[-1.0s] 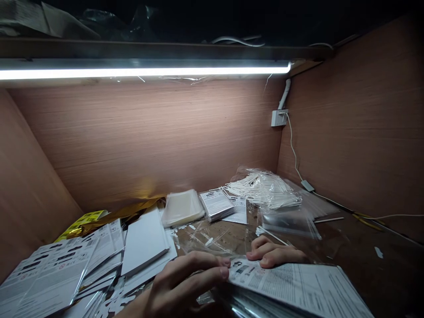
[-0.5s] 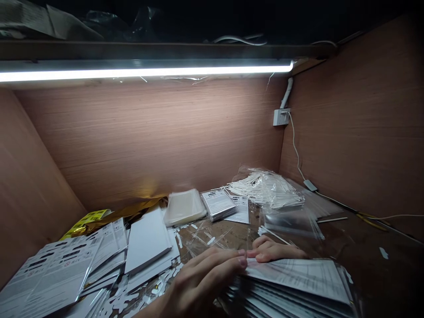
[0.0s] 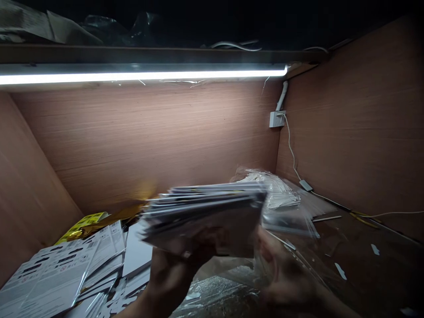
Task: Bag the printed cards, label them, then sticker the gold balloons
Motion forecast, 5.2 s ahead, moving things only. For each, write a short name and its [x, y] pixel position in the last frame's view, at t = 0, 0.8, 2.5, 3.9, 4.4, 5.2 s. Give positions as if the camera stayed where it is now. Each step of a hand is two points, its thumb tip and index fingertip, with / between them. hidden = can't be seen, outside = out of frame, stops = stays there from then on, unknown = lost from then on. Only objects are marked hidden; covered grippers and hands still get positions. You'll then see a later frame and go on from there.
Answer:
stack of sleeved printed cards: [202, 216] [197, 237] [239, 276] [243, 283] [225, 251] [236, 260]
clear self-seal plastic bag: [238, 231] [217, 247] [259, 272] [263, 286] [242, 260] [249, 265]
left hand: [214, 246]/[212, 248] [205, 268]/[195, 205] unknown
right hand: [242, 308]/[231, 242] [233, 250]/[247, 257] [285, 280]/[232, 228] [296, 316]/[257, 283] [253, 250]/[242, 234] [238, 262]/[218, 237]

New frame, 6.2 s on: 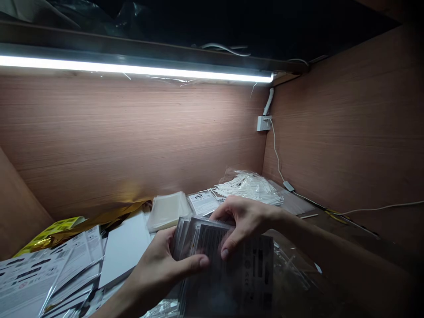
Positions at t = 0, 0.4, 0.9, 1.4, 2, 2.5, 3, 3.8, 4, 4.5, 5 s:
stack of sleeved printed cards: [222, 267] [218, 266] [219, 265] [217, 263] [214, 267] [214, 265] [216, 270] [218, 265] [219, 269] [214, 271] [209, 272]
clear self-seal plastic bag: [235, 269] [232, 269] [231, 268] [230, 269] [226, 272] [227, 271] [228, 275] [224, 272] [223, 273] [217, 275] [212, 276]
left hand: [207, 262]/[205, 239] [205, 260]/[202, 240] [202, 258]/[201, 239] [201, 247]/[196, 238] [196, 243]/[190, 236] [199, 240]/[186, 237] [194, 238]/[201, 223] [198, 258]/[204, 261] [202, 263]/[198, 261] [193, 287]/[201, 256] [194, 276]/[196, 251]
right hand: [229, 267]/[214, 243] [222, 267]/[215, 242] [222, 268]/[218, 245] [211, 265]/[217, 248] [211, 269]/[220, 251] [202, 263]/[211, 251] [206, 272]/[211, 252] [220, 273]/[207, 238] [217, 277]/[204, 232] [216, 273]/[199, 229] [215, 276]/[196, 228]

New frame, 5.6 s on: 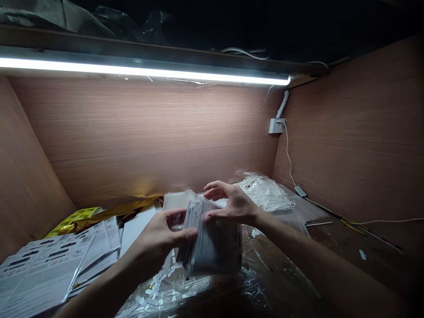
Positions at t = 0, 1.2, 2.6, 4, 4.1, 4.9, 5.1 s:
stack of sleeved printed cards: [211, 237] [218, 233] [229, 233] [222, 229] [221, 229] [217, 229] [222, 228]
left hand: [202, 233]/[203, 214] [210, 238]/[212, 217] [211, 236]/[208, 227] [221, 247]/[213, 220] [218, 242]/[213, 220] [207, 225]/[208, 221] [203, 231]/[184, 193]
right hand: [206, 227]/[205, 195] [227, 245]/[213, 222] [230, 247]/[213, 229] [223, 249]/[200, 232] [225, 249]/[202, 230] [223, 240]/[219, 216] [228, 239]/[219, 218]

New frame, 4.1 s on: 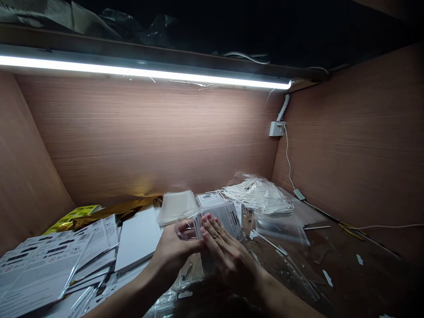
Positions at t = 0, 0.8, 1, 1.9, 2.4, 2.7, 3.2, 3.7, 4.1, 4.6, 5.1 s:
stack of sleeved printed cards: [219, 230] [215, 229] [220, 229] [222, 248] [225, 251] [223, 254] [209, 255] [216, 253] [215, 251] [215, 249] [223, 247]
clear self-seal plastic bag: [207, 242] [203, 245] [205, 248] [204, 276] [205, 280] [203, 283] [197, 277] [201, 279] [205, 274] [206, 272] [220, 274]
left hand: [215, 242]/[211, 220] [205, 225]/[207, 221] [201, 231]/[183, 193] [209, 270]/[217, 254] [213, 267]/[222, 267] [210, 265]/[213, 275] [193, 267]/[210, 243] [196, 259]/[201, 260] [197, 247]/[202, 260] [202, 249]/[206, 247] [206, 264]/[209, 240]
right hand: [222, 249]/[200, 230] [221, 241]/[217, 216] [225, 239]/[217, 219] [215, 264]/[203, 261] [215, 261]/[211, 267] [214, 260]/[211, 265] [216, 259]/[207, 243] [216, 260]/[208, 251] [218, 257]/[211, 249] [221, 255]/[215, 248] [237, 263]/[224, 254]

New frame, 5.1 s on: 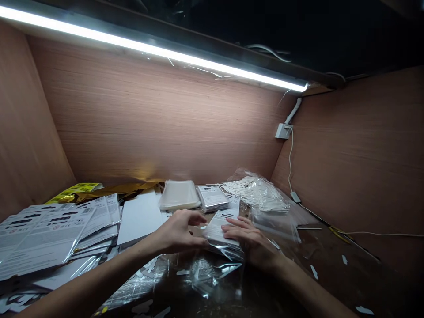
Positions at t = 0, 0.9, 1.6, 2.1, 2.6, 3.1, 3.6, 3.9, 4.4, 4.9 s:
stack of sleeved printed cards: [224, 232] [242, 239] stops
clear self-seal plastic bag: [219, 256] [245, 260] [245, 260] [244, 257] [244, 257] [245, 258] [242, 261] stops
left hand: [207, 245]/[210, 225] [225, 283]/[224, 290] [228, 282]/[222, 288] [227, 285]/[227, 287] [231, 285]/[227, 286] [226, 278]/[226, 282] [228, 283]/[224, 283] [226, 281]/[223, 282] [223, 275]/[223, 285] [225, 289]/[230, 291]
right hand: [234, 249]/[224, 239] [229, 287]/[222, 287] [230, 290]/[222, 298] [243, 292]/[230, 290] [235, 285]/[227, 291] [238, 281]/[231, 289] [233, 286]/[224, 282] [230, 284]/[224, 289] [238, 282]/[232, 293] [232, 286]/[227, 290]

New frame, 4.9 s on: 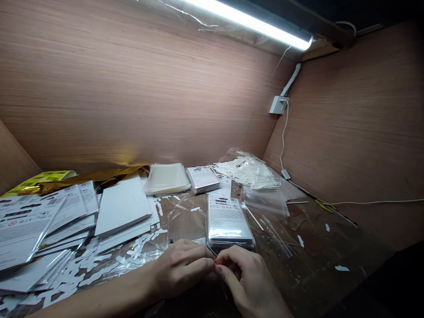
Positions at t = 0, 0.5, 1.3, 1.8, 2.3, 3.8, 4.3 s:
stack of sleeved printed cards: [228, 223] [228, 223] [228, 223] [228, 223] [237, 222] [240, 217] [239, 219]
clear self-seal plastic bag: [231, 242] [231, 244] [231, 245] [234, 247] [236, 239] [238, 234] [237, 239]
left hand: [212, 272]/[218, 273] [211, 269]/[219, 272] [213, 273]/[217, 277] [209, 260]/[219, 259] [193, 234]/[206, 236] [197, 238]/[202, 249] [193, 243]/[197, 255]
right hand: [221, 266]/[216, 269] [224, 262]/[223, 276] [222, 266]/[219, 276] [241, 281]/[236, 275] [269, 267]/[269, 269] [272, 269]/[264, 272] unknown

